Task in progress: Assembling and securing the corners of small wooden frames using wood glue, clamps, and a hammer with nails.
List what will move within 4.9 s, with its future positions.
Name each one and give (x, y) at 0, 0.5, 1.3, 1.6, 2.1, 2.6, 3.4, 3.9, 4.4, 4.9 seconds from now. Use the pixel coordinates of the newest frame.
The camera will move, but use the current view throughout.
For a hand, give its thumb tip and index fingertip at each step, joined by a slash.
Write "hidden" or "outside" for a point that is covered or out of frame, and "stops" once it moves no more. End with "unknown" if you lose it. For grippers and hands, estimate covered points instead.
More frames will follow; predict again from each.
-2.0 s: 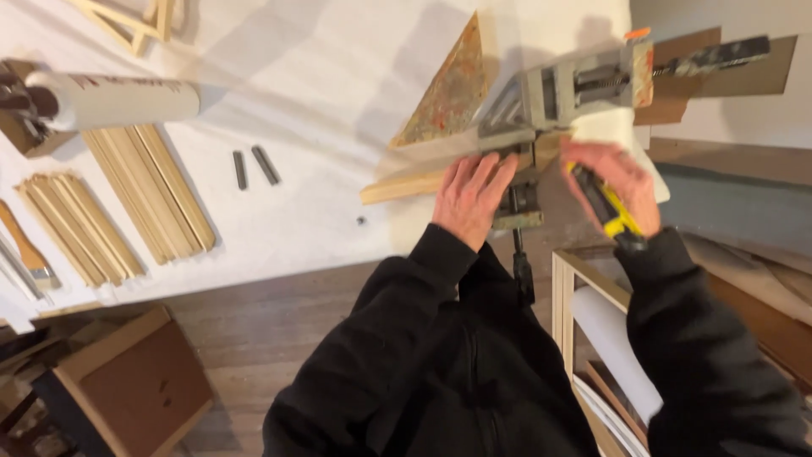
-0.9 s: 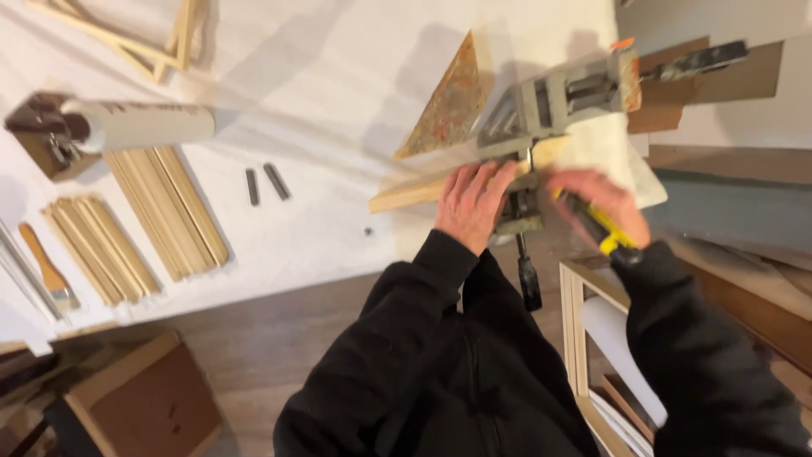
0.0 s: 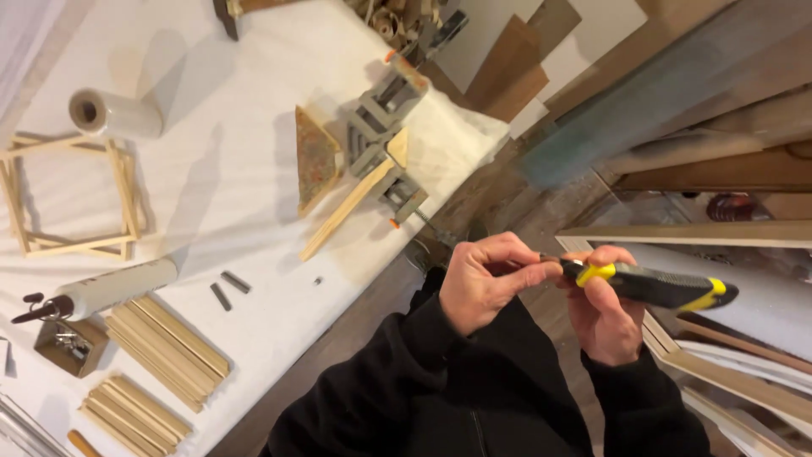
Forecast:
yellow and black utility knife: (647, 286) (749, 290) outside (790, 285) (382, 201) (189, 186) stops
longer wooden frame strip: hidden hidden hidden hidden hidden hidden hidden (158, 360) (252, 367) (250, 387)
left hand: (549, 273)/(549, 268) (587, 229)/(597, 230) (706, 240)/(700, 225) (648, 249)/(649, 239) (308, 383)/(337, 398) (191, 378)/(180, 382) (186, 336)/(189, 341) (179, 355)/(180, 360) (257, 376)/(239, 369) (256, 370)/(224, 366)
right hand: (598, 286)/(600, 263) (688, 290)/(688, 265) (720, 277)/(753, 258) (704, 272)/(708, 241) (381, 231)/(384, 203) (205, 203)/(184, 201) (287, 309)/(282, 301) (331, 303)/(325, 296) (290, 326)/(279, 307) (267, 356)/(265, 342)

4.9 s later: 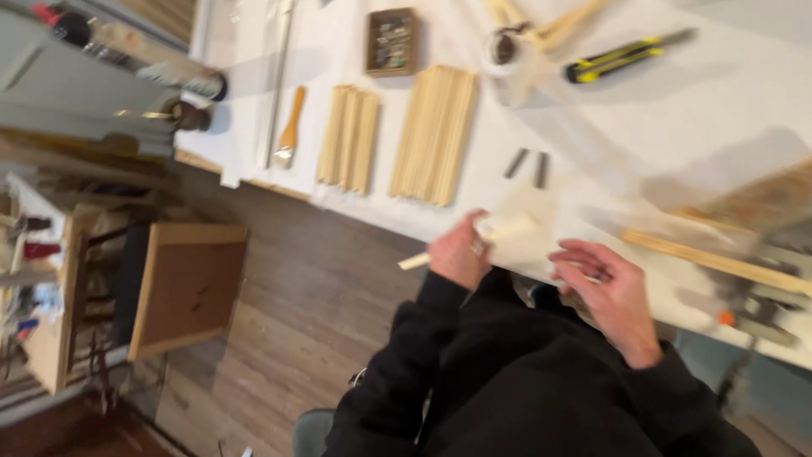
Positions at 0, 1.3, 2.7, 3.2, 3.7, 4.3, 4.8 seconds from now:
longer wooden frame strip: (467, 244) (336, 147) (324, 140) (321, 134) (508, 201) (530, 197) (569, 224)
shorter wooden frame strip: hidden hidden hidden (328, 129) (489, 205) (681, 284) (621, 230)
left hand: (484, 240)/(475, 209) (350, 134)/(339, 139) (334, 131)/(332, 129) (334, 126)/(330, 130) (513, 205)/(500, 199) (536, 202)/(560, 176) (571, 237)/(612, 198)
right hand: (562, 267)/(560, 251) (500, 283)/(497, 273) (497, 286)/(494, 276) (500, 286)/(497, 276) (471, 263)/(489, 234) (716, 299)/(733, 292) (636, 221)/(650, 205)

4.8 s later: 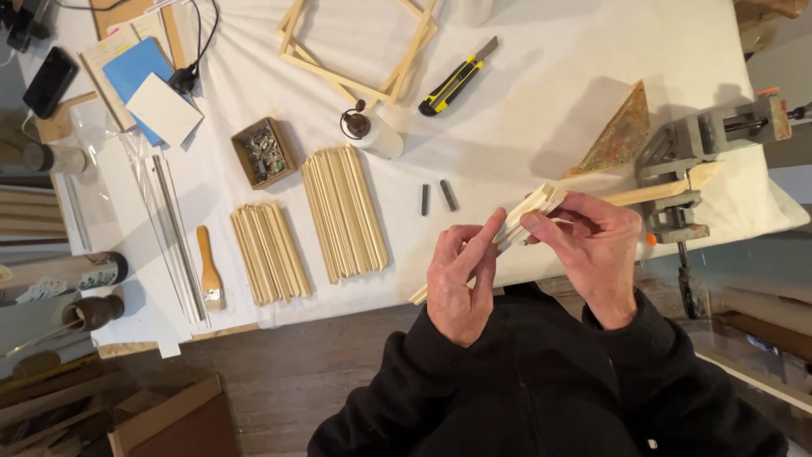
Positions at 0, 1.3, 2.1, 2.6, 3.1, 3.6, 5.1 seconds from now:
longer wooden frame strip: (482, 246) (504, 265) (495, 291) (478, 289) (467, 292) (463, 288) (462, 286)
shorter wooden frame strip: (523, 228) (536, 258) (518, 287) (500, 285) (485, 292) (479, 290) (477, 289)
left hand: (490, 254)/(500, 211) (526, 266)/(531, 240) (552, 281)/(558, 271) (525, 278)/(529, 267) (518, 277)/(524, 269) (511, 277)/(520, 264) (509, 273)/(512, 262)
right hand: (529, 217)/(532, 198) (563, 250)/(557, 207) (567, 292)/(569, 255) (544, 272)/(560, 252) (561, 261)/(547, 249) (568, 251)/(549, 240) (536, 264)/(528, 242)

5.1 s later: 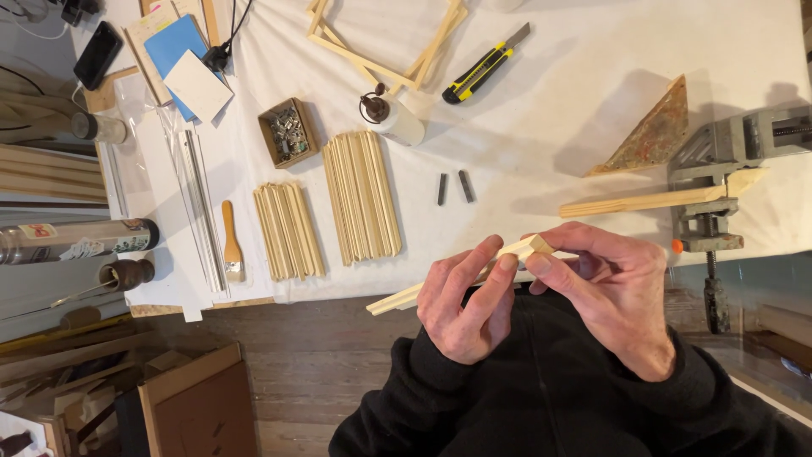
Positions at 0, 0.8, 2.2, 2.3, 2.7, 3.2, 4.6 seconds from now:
white glue bottle with brown nozzle: (393, 121) (393, 121) (383, 133) (378, 127) (449, 145) (514, 206) (525, 205)
longer wooden frame strip: (459, 275) (452, 286) (292, 348) (292, 350) (328, 320) (350, 308) (357, 312)
shorter wooden frame strip: (475, 279) (470, 292) (304, 346) (305, 347) (340, 318) (364, 310) (372, 314)
left hand: (508, 267)/(510, 255) (511, 289)/(511, 270) (344, 317)/(325, 302) (340, 318)/(322, 305) (376, 292)/(360, 280) (415, 296)/(396, 281) (427, 296)/(413, 279)
right hand: (539, 259)/(533, 236) (544, 293)/(538, 256) (418, 125)/(369, 126) (417, 116)/(381, 119) (492, 121)/(484, 64) (561, 180)/(565, 136) (592, 189)/(603, 108)

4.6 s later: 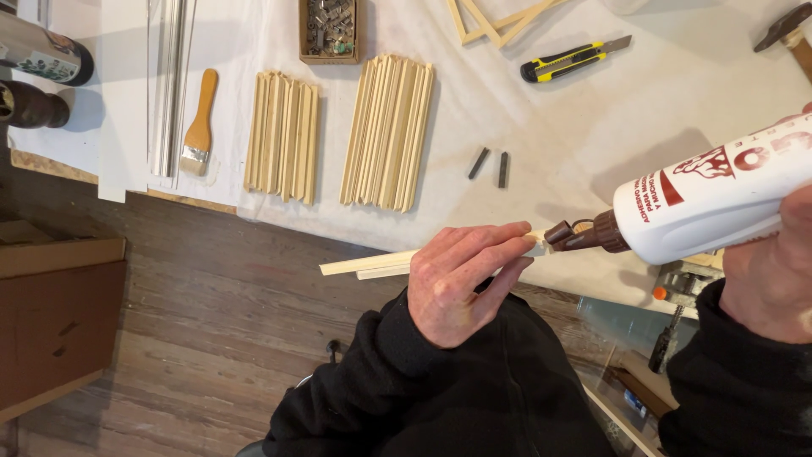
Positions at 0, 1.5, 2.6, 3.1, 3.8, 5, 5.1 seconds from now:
white glue bottle with brown nozzle: (713, 197) (622, 79) (512, 62) stops
longer wooden frame strip: (431, 255) (387, 253) (431, 230) (565, 284) (621, 347) (613, 350) (608, 352)
shorter wooden frame strip: (450, 263) (406, 256) (447, 240) (583, 297) (641, 362) (633, 364) (629, 364)
left hand: (525, 261)/(528, 238) (468, 252)/(465, 229) (505, 257)/(511, 230) (647, 327)/(668, 299) (705, 390)/(739, 372) (700, 377)/(732, 361) (698, 375)/(730, 359)
right hand: (790, 203)/(791, 127) (596, 97)/(616, 57) (589, 258)/(561, 227) (693, 351)/(676, 320) (754, 381)/(740, 347) (737, 394)/(730, 361) (745, 401)/(742, 366)

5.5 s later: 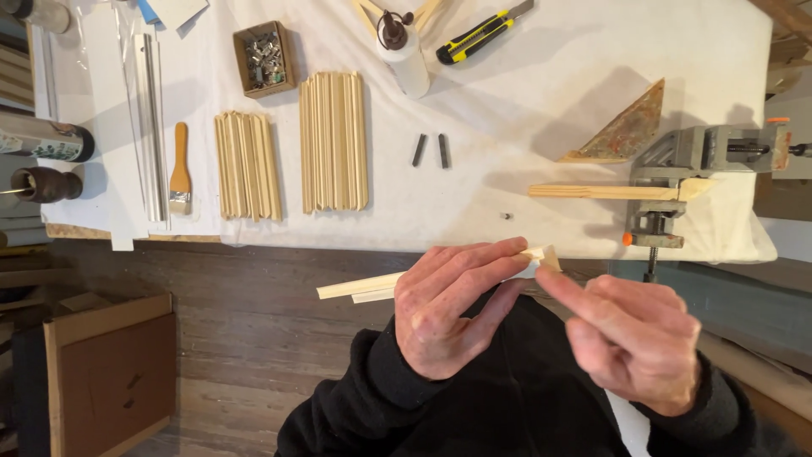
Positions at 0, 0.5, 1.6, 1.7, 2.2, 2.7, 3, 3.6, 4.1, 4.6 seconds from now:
longer wooden frame strip: (433, 274) (431, 274) (434, 273) (441, 267) (460, 271) (474, 262) (464, 249) (452, 239) (452, 237) (640, 224)
shorter wooden frame strip: (453, 282) (450, 282) (453, 281) (460, 275) (474, 280) (488, 270) (478, 258) (463, 245) (463, 247) (624, 252)
left hand: (522, 282)/(519, 256) (520, 282)/(517, 257) (525, 280)/(525, 253) (526, 278)/(526, 252) (528, 292)/(527, 259) (537, 282)/(534, 251) (526, 261)/(525, 233) (498, 256)/(501, 229) (516, 271)/(528, 246) (656, 342)/(659, 336)
right hand: (592, 298)/(564, 265) (601, 284)/(566, 246) (600, 291)/(567, 254) (606, 292)/(576, 256) (621, 294)/(580, 256) (623, 313)/(577, 273) (601, 286)/(559, 283) (573, 258)/(559, 243) (537, 293)/(521, 295) (669, 265)/(655, 206)

